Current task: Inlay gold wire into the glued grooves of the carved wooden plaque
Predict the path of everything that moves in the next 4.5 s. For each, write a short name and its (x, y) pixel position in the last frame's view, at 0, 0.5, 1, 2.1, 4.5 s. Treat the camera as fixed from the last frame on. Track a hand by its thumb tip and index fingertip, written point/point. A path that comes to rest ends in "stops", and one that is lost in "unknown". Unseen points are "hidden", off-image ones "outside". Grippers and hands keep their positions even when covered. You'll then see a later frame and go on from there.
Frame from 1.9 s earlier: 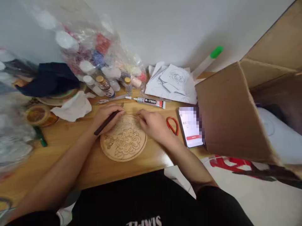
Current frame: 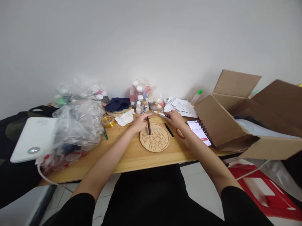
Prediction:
B-7000 glue tube: hidden (170, 124) (164, 138) hidden (179, 118)
small white glue cap: hidden (163, 114) hidden hidden (150, 116)
brown-handled palette knife: (149, 126) (140, 132) (130, 138) stops

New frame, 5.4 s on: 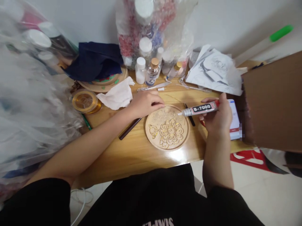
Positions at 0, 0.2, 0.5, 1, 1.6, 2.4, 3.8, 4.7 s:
B-7000 glue tube: (201, 109) (200, 107) (201, 108) (201, 109) (202, 109) (188, 101) (216, 121) (210, 118)
round carved wooden plaque: (167, 127) (167, 128) (164, 135) (162, 131) (160, 133) (160, 133) (162, 132) (165, 141)
left hand: (164, 105)/(163, 106) (162, 106)/(162, 107) (162, 111)/(154, 112) (157, 110)/(163, 107) (163, 107)/(158, 109) (163, 106)/(158, 108) (167, 112)/(167, 111) (175, 187)/(179, 172)
right hand: (222, 91)/(206, 103) (221, 91)/(206, 103) (221, 92)/(207, 103) (224, 91)/(205, 105) (230, 89)/(206, 104) (202, 90)/(193, 102) (225, 98)/(215, 111) (224, 94)/(216, 112)

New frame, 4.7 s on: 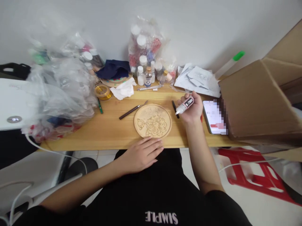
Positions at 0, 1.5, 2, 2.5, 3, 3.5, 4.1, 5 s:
round carved wooden plaque: (152, 122) (151, 128) (151, 128) (151, 128) (151, 128) (154, 127) (156, 123) (155, 122)
left hand: (157, 160)/(162, 149) (142, 153)/(149, 139) (134, 135)/(137, 125) (130, 136)/(133, 131) (133, 137)/(133, 137) (144, 140)/(141, 141) (158, 150)/(166, 127) (159, 152)/(168, 129)
right hand: (193, 87)/(188, 99) (202, 86)/(188, 98) (199, 86)/(189, 98) (198, 85)/(189, 98) (198, 86)/(189, 97) (198, 86)/(189, 98) (200, 84)/(189, 98) (195, 83)/(186, 97)

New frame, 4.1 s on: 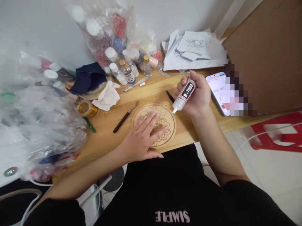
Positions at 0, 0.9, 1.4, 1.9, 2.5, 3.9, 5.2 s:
B-7000 glue tube: (186, 94) (184, 95) (184, 92) (185, 86) (182, 84) (164, 88) (162, 91)
round carved wooden plaque: (154, 126) (153, 124) (154, 125) (154, 119) stops
left hand: (164, 157)/(167, 128) (167, 158)/(169, 129) (166, 154)/(172, 133) (173, 138)/(178, 125) (171, 136)/(177, 126) (169, 133)/(177, 125) (169, 132)/(177, 124)
right hand: (195, 61)/(184, 85) (188, 61)/(180, 85) (192, 60)/(182, 85) (197, 62)/(184, 80) (192, 60)/(183, 79) (162, 69)/(164, 86) (160, 75)/(161, 91)

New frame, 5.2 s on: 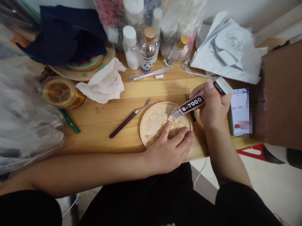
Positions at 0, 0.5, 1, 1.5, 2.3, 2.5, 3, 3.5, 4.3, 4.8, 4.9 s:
right hand: (207, 80)/(192, 99) (208, 79)/(194, 99) (208, 80)/(194, 101) (210, 80)/(194, 99) stops

